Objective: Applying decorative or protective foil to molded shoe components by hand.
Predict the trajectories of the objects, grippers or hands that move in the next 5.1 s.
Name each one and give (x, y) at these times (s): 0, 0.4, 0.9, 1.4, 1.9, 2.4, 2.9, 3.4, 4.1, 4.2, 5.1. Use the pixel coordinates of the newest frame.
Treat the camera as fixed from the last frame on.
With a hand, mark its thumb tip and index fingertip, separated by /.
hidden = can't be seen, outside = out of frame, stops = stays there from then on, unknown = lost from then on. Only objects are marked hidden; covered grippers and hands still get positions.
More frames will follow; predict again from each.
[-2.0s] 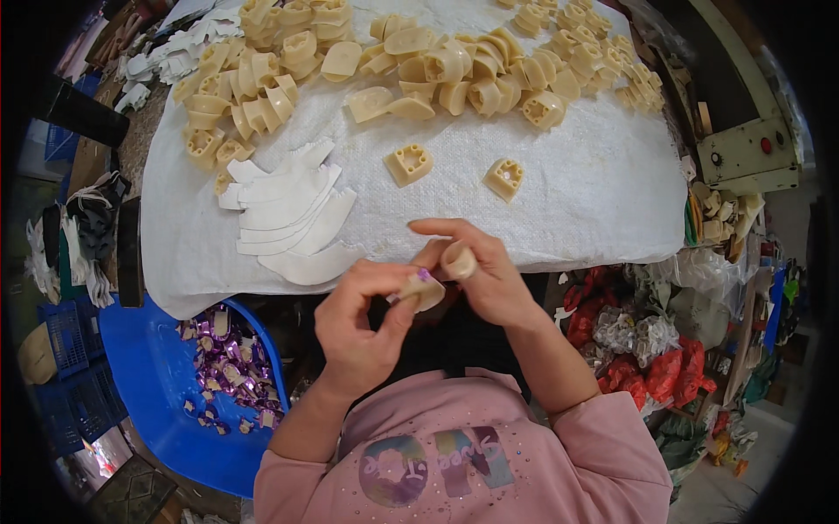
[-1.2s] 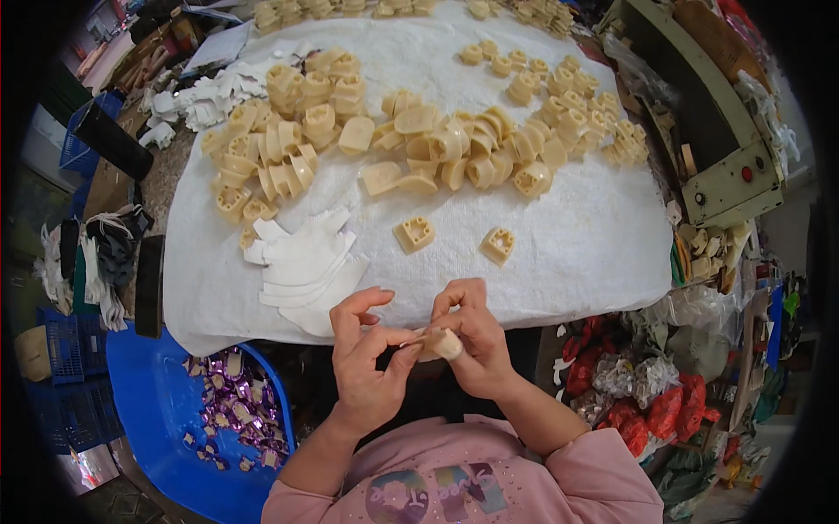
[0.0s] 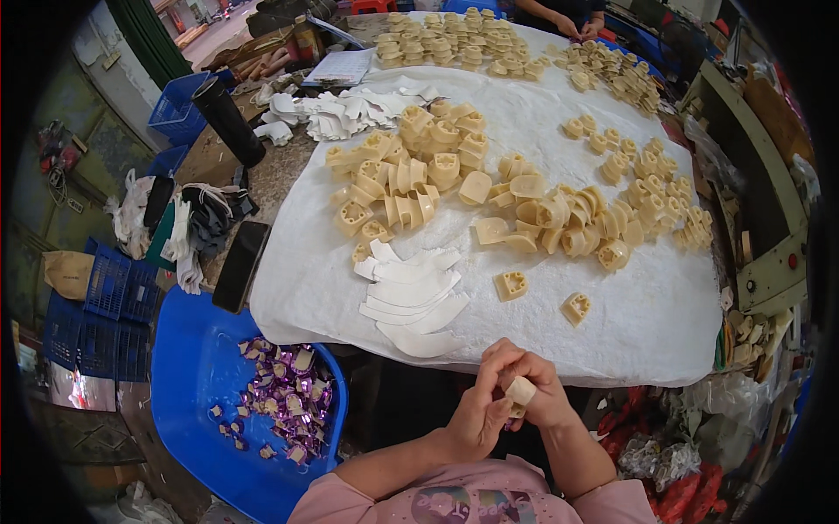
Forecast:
beige shoe heel with purple foil cover: (506, 400) (496, 390) (484, 368) (492, 377) (494, 381) (493, 374) (491, 371) (489, 374) (413, 346) (396, 354) (301, 392)
left hand: (504, 401)/(512, 346) (492, 384)/(499, 352) (480, 396)/(481, 327) (496, 388)/(495, 353) (507, 388)/(499, 358) (513, 374)/(487, 360) (497, 377)/(494, 367) (473, 381)/(496, 369) (398, 358)/(417, 359) (385, 365)/(397, 356) (291, 405)/(302, 380)
right hand: (502, 384)/(495, 388) (505, 396)/(491, 365) (501, 371)/(508, 345) (514, 353)/(504, 360) (514, 363)/(503, 361) (515, 361)/(496, 352) (506, 367)/(496, 349) (495, 390)/(499, 364) (488, 354)/(488, 335) (481, 349)/(479, 331) (460, 331)/(451, 319)

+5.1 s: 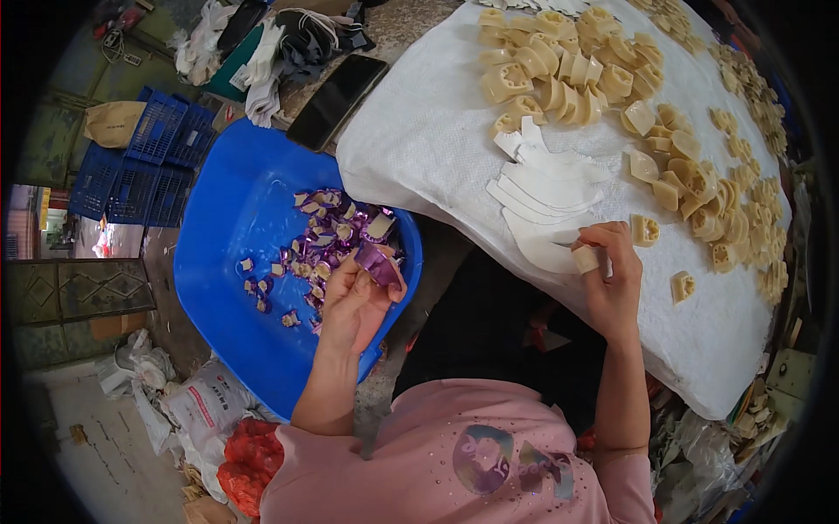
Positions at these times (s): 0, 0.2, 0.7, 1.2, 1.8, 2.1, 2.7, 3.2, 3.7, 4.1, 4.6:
beige shoe heel with purple foil cover: (378, 265) (384, 264) (383, 267) (523, 330) (595, 337) (605, 332) (344, 257) hidden hidden hidden hidden
curved white-backed purple foil strip: (540, 253) (540, 253) (540, 253) (540, 253) (540, 253) (540, 253) (540, 253) (532, 234) (549, 229) (589, 222) (633, 189)
stack of white-backed foil strips: (548, 183) (548, 183) (548, 183) (548, 183) (548, 183) (548, 183) (548, 183) (548, 183) (544, 182) (601, 182) (560, 208)
left hand: (360, 278)/(381, 250) (368, 277)/(387, 251) (372, 278)/(380, 245) (504, 312)/(530, 308) (595, 303)/(602, 320) (613, 349)/(618, 308) (358, 258)/(352, 230) (457, 251)/(470, 234) (540, 271)/(553, 254) (540, 267)/(551, 248) (507, 303)/(520, 287)
right hand: (583, 254)/(583, 237) (580, 255)/(581, 239) (580, 257)/(583, 241) (547, 339)/(558, 291) (593, 349)/(620, 341) (594, 344)/(621, 340) (578, 274)/(590, 250) (547, 263)/(546, 244) (563, 245)/(561, 234) (593, 244)/(599, 228) (621, 216)/(631, 195)

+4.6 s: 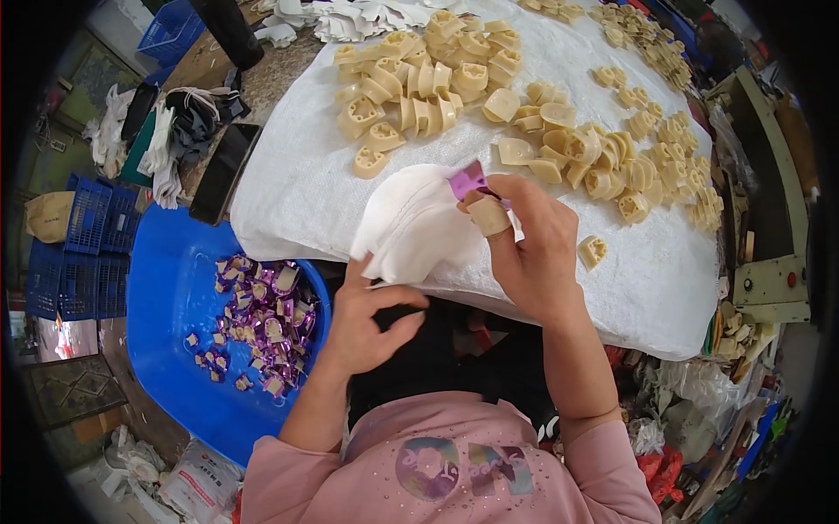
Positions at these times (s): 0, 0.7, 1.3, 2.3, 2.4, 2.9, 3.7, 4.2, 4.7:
beige molded shoe heel: (593, 252) (593, 252) (593, 252) (593, 252) (593, 252) (593, 252) (600, 249) (544, 302) (524, 312)
curved white-backed purple foil strip: (469, 183) (474, 234) (591, 175) (636, 189) (609, 202) (512, 274) (491, 267) (490, 275) (496, 286)
stack of white-backed foil strips: (414, 223) (471, 186) (533, 177) (442, 181) (418, 195) (435, 216) stops
left hand: (408, 321)/(414, 303) (432, 232)/(449, 178) (477, 204)/(499, 170) (399, 207)/(414, 184) (406, 225)/(420, 202) (471, 299)/(505, 301) (471, 258)/(492, 251) (479, 278)/(502, 263) (485, 296)/(507, 279)
right hand: (477, 211)/(479, 189) (501, 266)/(504, 244) (609, 192)/(608, 168) (643, 199)/(633, 192) (618, 213)/(608, 204) (527, 295)/(529, 273) (605, 259)/(613, 230) (545, 305)/(568, 287) (527, 310)/(547, 300)

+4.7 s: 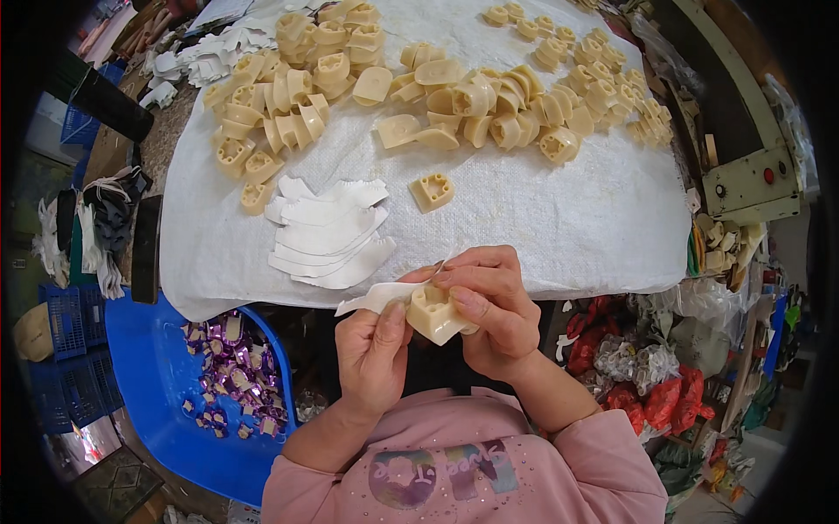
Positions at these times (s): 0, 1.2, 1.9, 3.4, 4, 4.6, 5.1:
beige molded shoe heel: (437, 313) (427, 290) (444, 328) (437, 305) (434, 324) (426, 314) (438, 306)
curved white-backed purple foil strip: (391, 296) (410, 291) (427, 316) (426, 308) (420, 335) (412, 306) (450, 306)
left hand: (390, 306)/(418, 276) (407, 309)/(412, 283) (435, 312)/(422, 310) (419, 317)/(422, 318) (420, 326)/(418, 329) (431, 310)/(425, 301) (434, 320)/(427, 315)
right hand: (447, 305)/(450, 298) (442, 308)/(437, 298) (448, 329)/(436, 322) (457, 307)/(439, 295) (431, 314)/(418, 271) (439, 310)/(443, 294) (467, 310)/(444, 263)

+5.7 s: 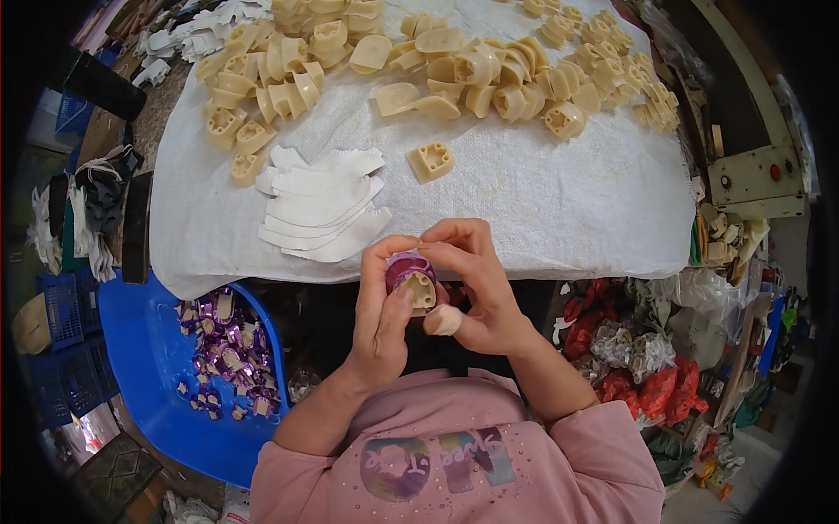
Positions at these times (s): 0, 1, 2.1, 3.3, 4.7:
beige molded shoe heel: (412, 282) (402, 275) (391, 273) (427, 295) (388, 282)
curved white-backed purple foil strip: (405, 266) (393, 270) (380, 259) (423, 274) (387, 280)
left hand: (404, 285)/(415, 237) (389, 281)/(384, 228) (361, 292)/(361, 213) (441, 307)/(408, 272) (397, 299)/(384, 293)
right hand: (419, 307)/(420, 249) (422, 286)/(393, 248) (431, 266)/(416, 252) (445, 269)/(423, 268) (391, 295)/(395, 263)

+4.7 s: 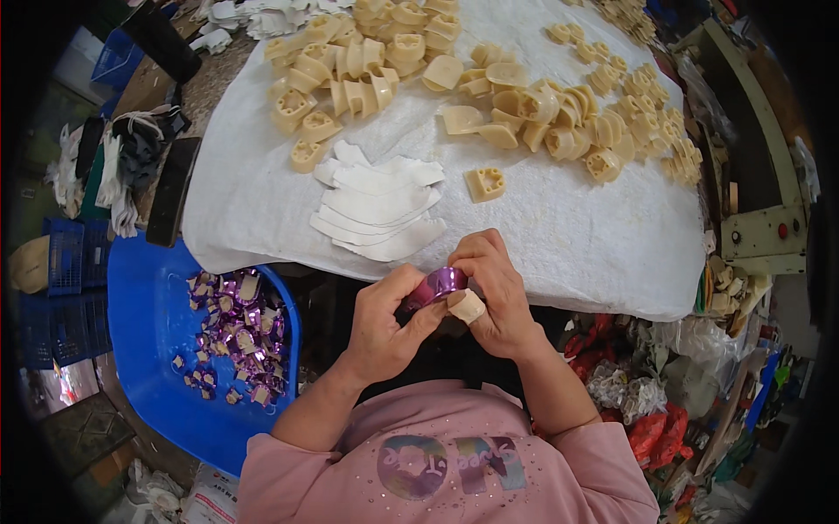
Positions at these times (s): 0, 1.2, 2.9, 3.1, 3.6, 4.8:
stack of white-backed foil strips: (376, 204) (372, 201) (362, 197) stops
left hand: (443, 304)/(428, 297) (355, 253)/(355, 233) (342, 252)/(337, 221) (336, 240)/(334, 207) (340, 227)/(336, 199) (344, 213)/(337, 178)
right hand: (438, 299)/(447, 270) (354, 207)/(345, 195) (373, 211)/(362, 197) (381, 207)/(362, 197) (383, 208)/(366, 201) (382, 219)/(368, 208)

